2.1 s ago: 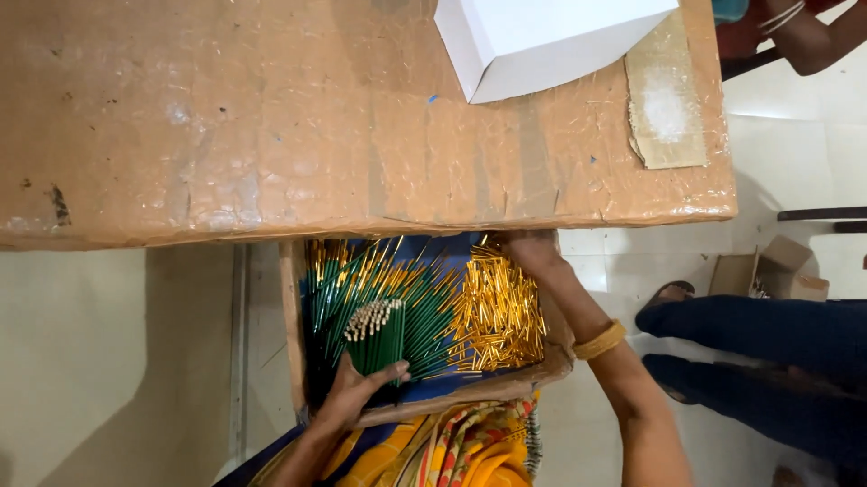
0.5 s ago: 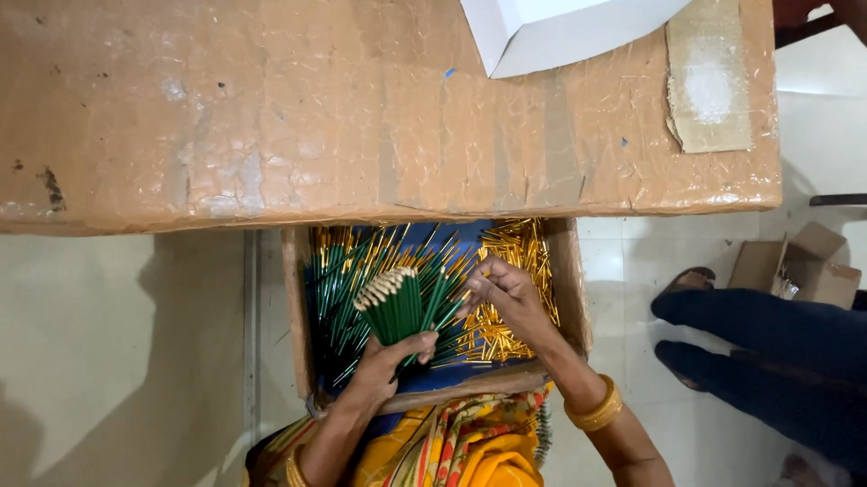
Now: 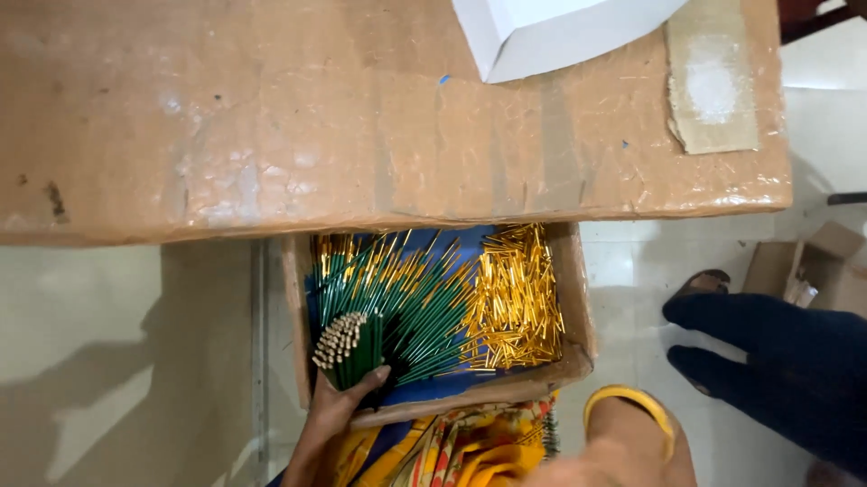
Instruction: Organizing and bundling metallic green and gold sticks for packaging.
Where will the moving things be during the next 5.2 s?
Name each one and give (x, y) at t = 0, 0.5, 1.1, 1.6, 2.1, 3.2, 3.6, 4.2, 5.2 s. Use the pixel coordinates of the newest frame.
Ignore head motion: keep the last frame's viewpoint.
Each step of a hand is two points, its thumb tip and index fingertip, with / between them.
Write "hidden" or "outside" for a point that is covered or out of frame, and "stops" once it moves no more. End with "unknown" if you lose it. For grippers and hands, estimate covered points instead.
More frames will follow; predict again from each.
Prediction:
bundle of green sticks: (349, 350) (366, 322) (341, 323) (376, 320) (412, 352) (383, 330) (382, 350) (376, 331) (368, 346)
left hand: (382, 371)/(374, 355) (394, 346)/(387, 321) (372, 343)/(372, 332) (415, 347)/(413, 337) (419, 363)/(416, 341) (422, 360)/(411, 349) (401, 364)/(388, 345) (416, 356)/(415, 348) (396, 369)/(392, 362)

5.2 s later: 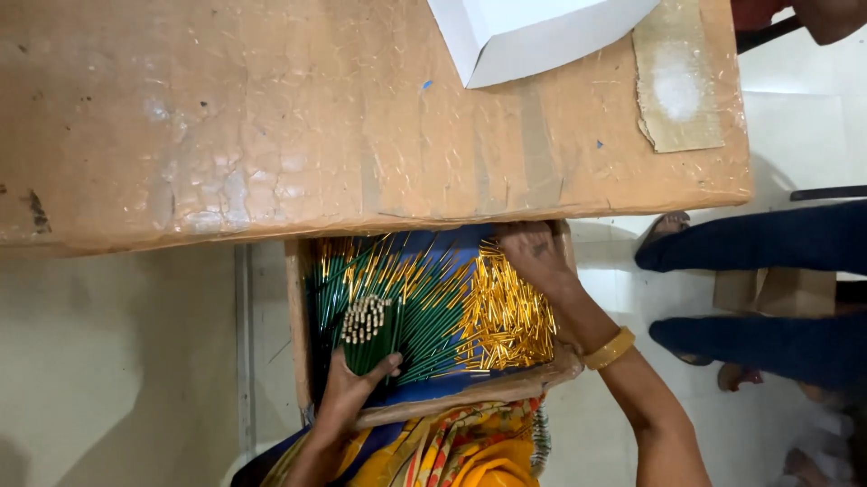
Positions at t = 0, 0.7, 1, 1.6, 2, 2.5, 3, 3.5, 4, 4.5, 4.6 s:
bundle of green sticks: (368, 334) (382, 316) (398, 332) (359, 343) (379, 321) (399, 336) (375, 340) (379, 321) (387, 333) (396, 350) (382, 347)
left hand: (397, 357)/(393, 350) (419, 344)/(419, 335) (429, 349)/(424, 336) (391, 364)/(384, 357) (423, 345)/(421, 343) (428, 352)/(421, 339) (402, 360)/(393, 353) (420, 347)/(420, 343) (426, 351)/(419, 340) (402, 363)/(391, 341) (399, 361)/(385, 351)
right hand: (511, 242)/(513, 238) (473, 275)/(468, 278) (465, 290)/(464, 295) (519, 249)/(511, 235) (469, 276)/(470, 278) (464, 293)/(460, 299) (509, 252)/(509, 252) (468, 288)/(465, 288) (455, 297)/(457, 297) (496, 260)/(491, 247) (497, 249)/(495, 241)

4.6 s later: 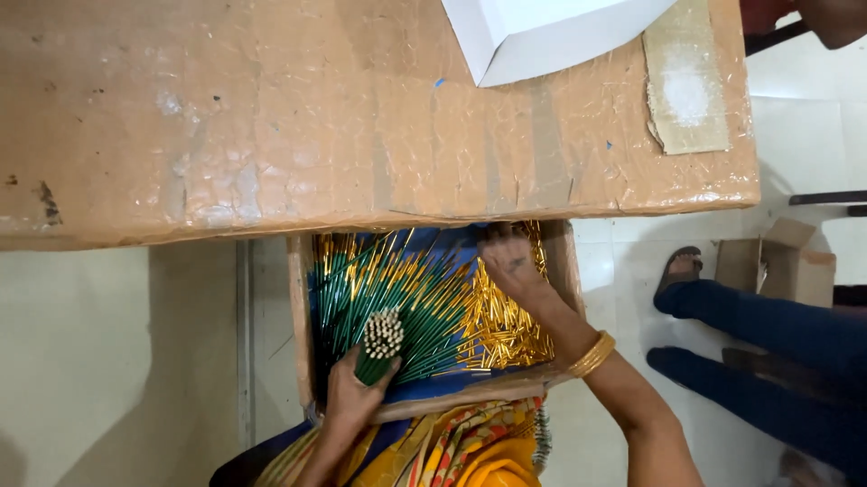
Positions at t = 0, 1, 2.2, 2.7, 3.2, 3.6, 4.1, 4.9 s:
bundle of green sticks: (379, 345) (379, 315) (367, 320) (380, 311) (375, 342) (374, 313) (386, 319) (381, 315)
left hand: (397, 359)/(382, 349) (417, 343)/(414, 338) (404, 340)/(400, 332) (419, 337)/(416, 330) (397, 357)/(384, 346) (413, 336)/(410, 322) (422, 335)/(418, 327) (416, 341)/(411, 335)
right hand: (492, 248)/(490, 240) (454, 286)/(454, 290) (480, 241)/(479, 229) (454, 280)/(455, 284) (510, 233)/(501, 215) (483, 244)/(481, 238) (453, 283)/(455, 286) (492, 242)/(490, 234)

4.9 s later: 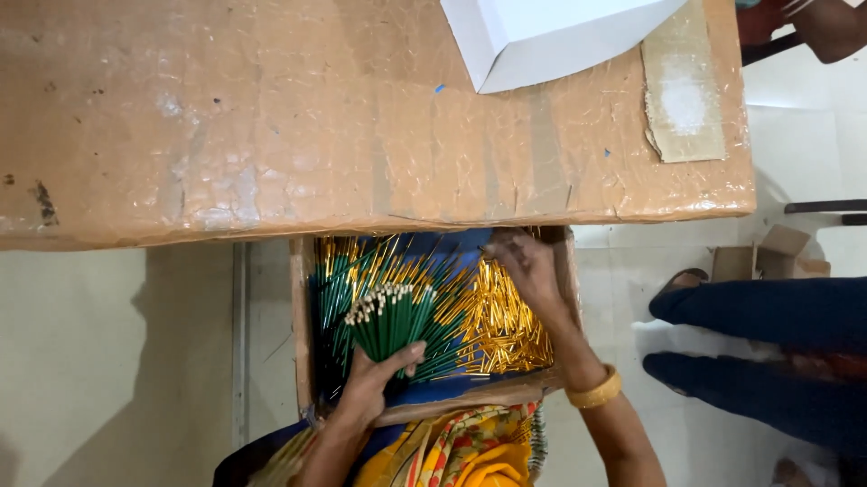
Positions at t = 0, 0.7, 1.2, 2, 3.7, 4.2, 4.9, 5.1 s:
bundle of green sticks: (385, 321) (394, 317) (409, 328) (381, 319) (351, 330) (362, 325) (416, 323) (378, 327)
left hand: (419, 347)/(415, 341) (434, 343)/(430, 347) (431, 341)/(423, 334) (422, 345)/(423, 338) (378, 347)/(374, 340) (389, 342)/(383, 339) (421, 349)/(406, 331) (396, 352)/(394, 340)
right hand: (495, 249)/(493, 242) (479, 279)/(475, 282) (466, 279)/(465, 284) (478, 272)/(469, 276) unknown

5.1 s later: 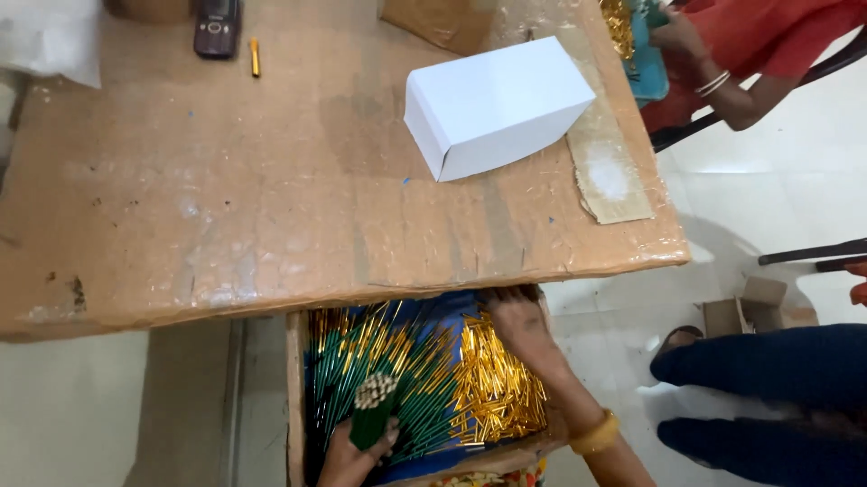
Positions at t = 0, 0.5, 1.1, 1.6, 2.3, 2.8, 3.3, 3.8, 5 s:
bundle of green sticks: (373, 409) (358, 415) (387, 378) (393, 379) (372, 404) (385, 402) (371, 416) (392, 368) (374, 389)
left hand: (392, 431)/(389, 421) (383, 432)/(373, 413) (419, 400)/(419, 394) (428, 403)/(429, 402) (400, 422)/(375, 418) (417, 417)/(413, 407) (395, 433)/(388, 430) (425, 390)/(426, 386) (410, 408)/(406, 402)
right hand: (493, 314)/(487, 305) (491, 314)/(490, 305) (485, 328)/(481, 325) (473, 342)/(471, 346) (457, 328)/(450, 322) (446, 360)/(447, 364) (488, 306)/(486, 284) (472, 325)/(469, 326) (481, 317)/(480, 306)

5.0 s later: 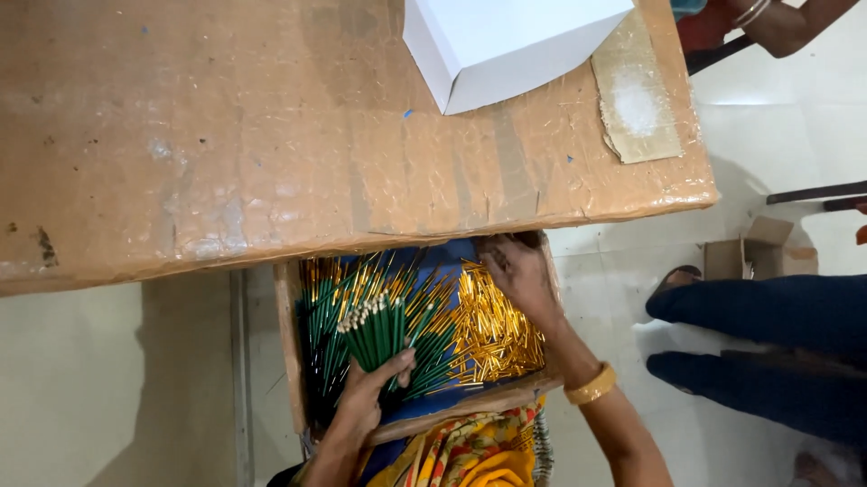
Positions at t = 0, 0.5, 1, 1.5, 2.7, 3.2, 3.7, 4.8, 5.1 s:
bundle of green sticks: (373, 333) (396, 327) (377, 360) (383, 339) (372, 359) (381, 335) (389, 363) (388, 338) (419, 352)
left hand: (411, 354)/(407, 347) (432, 349)/(429, 346) (402, 372)/(394, 370) (412, 356)/(410, 340) (399, 372)/(395, 362) (420, 355)/(421, 346) (407, 375)/(396, 357) (427, 359)/(415, 354) (419, 367)/(413, 352)
right hand: (488, 261)/(488, 249) (468, 295)/(467, 295) (499, 258)/(498, 255) (499, 257)/(495, 254) (482, 257)/(480, 246) (454, 299)/(451, 302) (487, 276)/(480, 274) (459, 301)/(459, 305) (450, 309)/(451, 314)

